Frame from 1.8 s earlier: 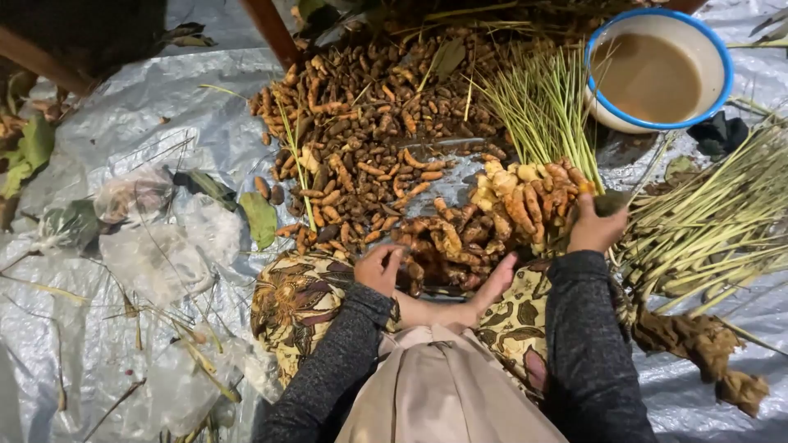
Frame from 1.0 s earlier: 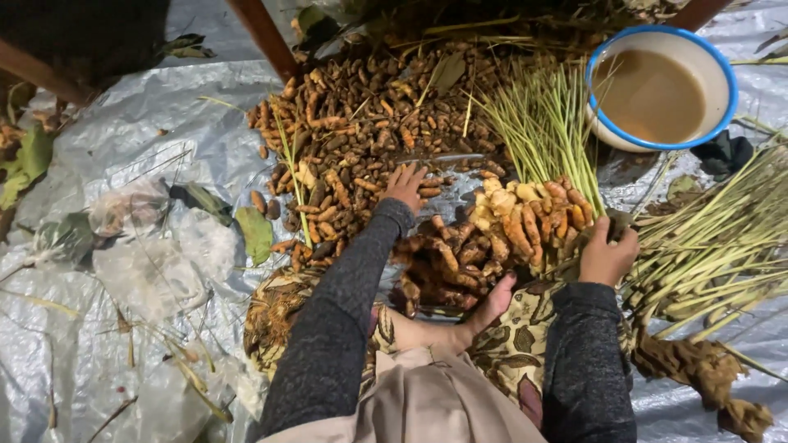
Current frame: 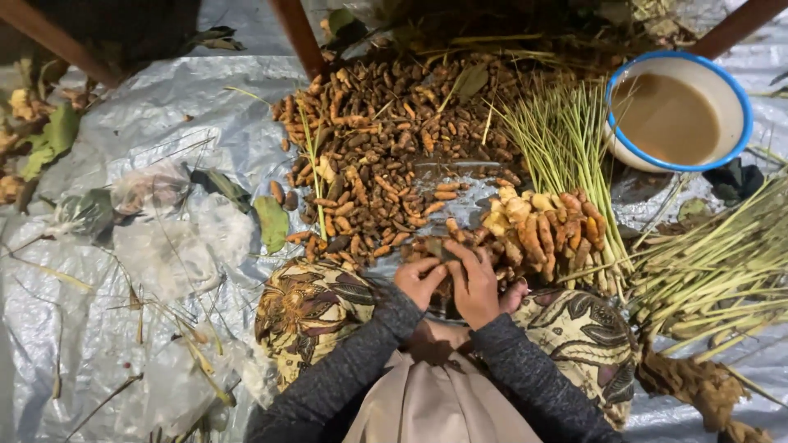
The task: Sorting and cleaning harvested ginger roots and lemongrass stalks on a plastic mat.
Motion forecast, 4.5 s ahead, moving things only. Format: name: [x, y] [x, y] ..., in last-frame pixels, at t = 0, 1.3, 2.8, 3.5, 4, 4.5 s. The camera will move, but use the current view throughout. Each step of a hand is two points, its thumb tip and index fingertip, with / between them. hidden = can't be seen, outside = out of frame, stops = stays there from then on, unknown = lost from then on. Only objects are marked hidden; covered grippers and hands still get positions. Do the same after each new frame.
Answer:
dark green scouring pad: [436, 250] [446, 287] [442, 275] [534, 254] [596, 239] [610, 251]
small orange turmeric root: [426, 261] [422, 276] [412, 271] [554, 235] hidden hidden
left hand: [449, 268]/[442, 261] [413, 267]/[422, 265] [428, 270]/[420, 271] [400, 259]/[399, 248] [366, 242]/[350, 232] [357, 230]/[350, 229]
right hand: [452, 259]/[448, 239] [463, 268]/[451, 269] [438, 279]/[446, 281] [529, 237]/[546, 231] [586, 235]/[605, 239] [642, 241]/[641, 240]

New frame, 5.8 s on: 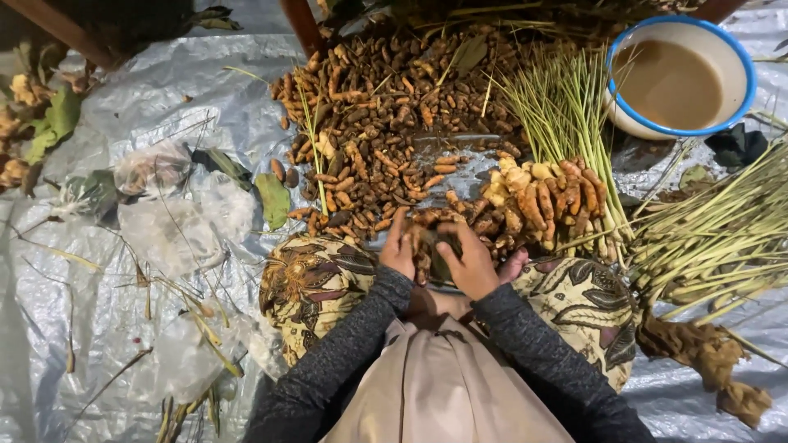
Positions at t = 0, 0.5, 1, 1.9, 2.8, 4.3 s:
dark green scouring pad: [445, 246] [445, 251] [550, 217] [599, 211] [556, 207] [457, 231]
small orange turmeric root: [416, 239] [423, 242] [551, 196] hidden hidden hidden
stubby brown turmeric root: hidden hidden hidden hidden [408, 169] [439, 237]
left hand: [404, 234]/[401, 207] [412, 233]/[409, 219] [395, 226]/[395, 218] [441, 197]/[439, 186] [420, 201]/[420, 176] [445, 241]/[441, 206]
right hand: [437, 242]/[442, 224] [438, 249]/[434, 252] [557, 202]/[567, 201] [602, 210]/[630, 205] [555, 207]/[588, 196] [460, 223]/[455, 229]

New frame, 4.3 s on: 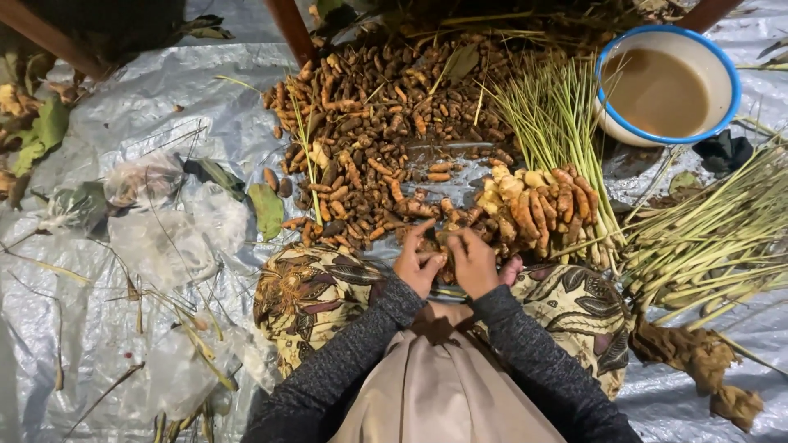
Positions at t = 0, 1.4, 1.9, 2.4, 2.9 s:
dark green scouring pad: [449, 242] [457, 246] [466, 252] [585, 210] [621, 225]
stubby brown turmeric root: [431, 250] [425, 250] [442, 252] [574, 198] hidden
left hand: [437, 254]/[432, 219] [409, 235]/[412, 217] [437, 252]/[435, 230] [345, 224]/[338, 206] [242, 270]/[236, 262]
right hand: [452, 235]/[448, 240] [462, 241]/[456, 217] [449, 257]/[452, 251] [570, 206]/[586, 205] [613, 218]/[620, 214]

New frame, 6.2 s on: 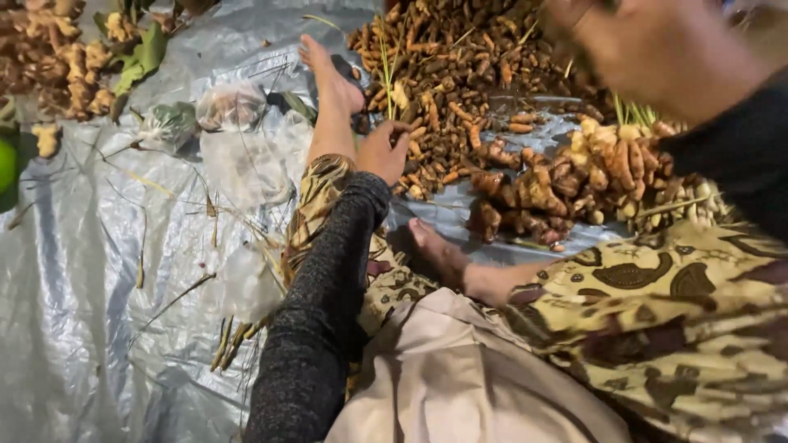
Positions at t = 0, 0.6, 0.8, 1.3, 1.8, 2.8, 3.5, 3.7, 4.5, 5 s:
dark green scouring pad: hidden [490, 204] [499, 179] [488, 132] [498, 110] [503, 121] [497, 119] [512, 119] [498, 128] [489, 125]
slender orange turmeric root: hidden hidden [401, 102] [474, 158] [477, 139] [483, 126] [474, 134] [473, 122] [479, 119] [468, 132]
left hand: [404, 134]/[409, 131] [308, 26]/[304, 58] [297, 16]/[298, 52] [344, 39]/[343, 58] [443, 123]/[448, 116] [487, 131]/[486, 128] [468, 142]/[478, 123] [471, 126]/[469, 106] [489, 133]/[478, 89] [461, 123]/[465, 121]
right hand: [542, 9]/[541, 26] [491, 196]/[493, 186] [498, 180]/[500, 170] [489, 119]/[487, 118] [494, 106]/[498, 99] [493, 121]/[491, 123] [486, 113]/[490, 123] [520, 104]/[511, 113] [488, 125]/[492, 126] [476, 126]/[484, 108]

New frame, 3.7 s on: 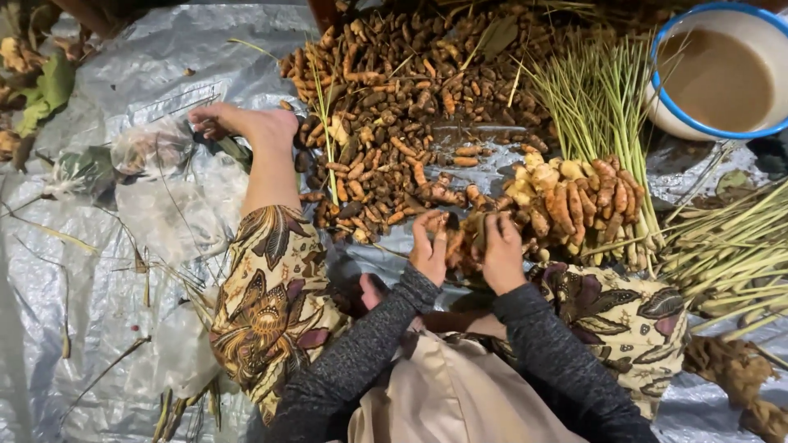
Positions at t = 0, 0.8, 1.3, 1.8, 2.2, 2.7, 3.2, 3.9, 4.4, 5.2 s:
dark green scouring pad: [485, 231] [471, 241] [461, 248] [471, 241] [469, 252] [486, 242] [552, 219] [599, 208] [471, 229] [460, 250]
slender orange turmeric root: [443, 229] [449, 238] [437, 234] [454, 235] [444, 234] [456, 252] [576, 201] hidden hidden hidden
orange-brown turmeric root: hidden hidden hidden hidden hidden hidden hidden [405, 168] [455, 233] [442, 241]
left hand: [440, 233]/[437, 211] [461, 251]/[447, 206] [429, 226]/[434, 218] [457, 241]/[437, 224] [436, 232]/[432, 207] [438, 232]/[450, 220] [403, 215]/[404, 208] [415, 185]/[410, 181] [454, 231]/[458, 226] [439, 244]/[448, 246]
right hand: [494, 215]/[484, 224] [460, 238]/[464, 235] [446, 249]/[454, 227] [467, 236]/[463, 231] [457, 243]/[455, 240] [472, 239]/[478, 240] [540, 215]/[565, 217] [604, 201]/[617, 189] [470, 230]/[471, 205] [445, 248]/[453, 226]

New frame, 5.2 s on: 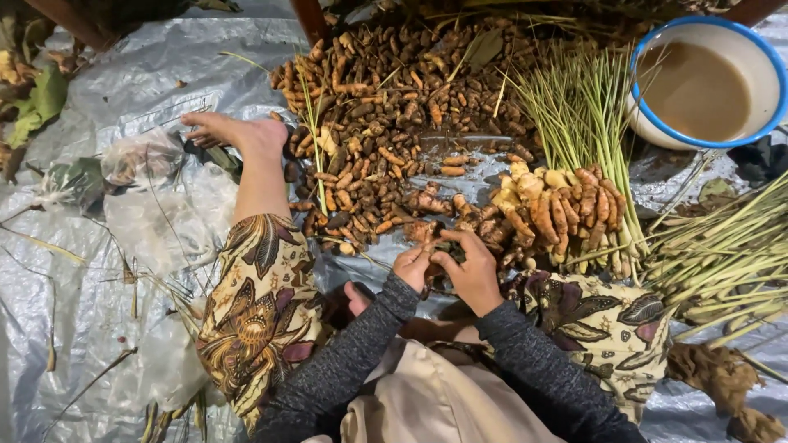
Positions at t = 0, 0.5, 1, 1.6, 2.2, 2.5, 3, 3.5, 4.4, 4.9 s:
dark green scouring pad: [448, 252] [449, 254] [450, 250] [454, 253] [457, 250] [452, 251] [437, 268] [449, 253] [599, 222] [570, 218]
orange-brown turmeric root: [431, 244] [431, 249] [428, 246] [434, 243] [428, 235] [437, 253] [431, 250] [433, 240] [597, 205] hidden
left hand: [428, 247]/[437, 249] [443, 258]/[430, 211] [436, 245]/[435, 238] [436, 245]/[436, 246] [426, 238]/[425, 232] [437, 250]/[441, 244] [431, 238]/[430, 241] [426, 247]/[431, 225] [326, 208]/[325, 204] [357, 198]/[349, 176]
right hand: [434, 251]/[441, 229] [452, 240]/[451, 233] [449, 243]/[449, 238] [454, 238]/[450, 248] [457, 239]/[452, 242] [443, 243]/[444, 234] [422, 266]/[428, 260] [443, 245]/[443, 245] [589, 221]/[598, 215] [568, 207]/[574, 202]

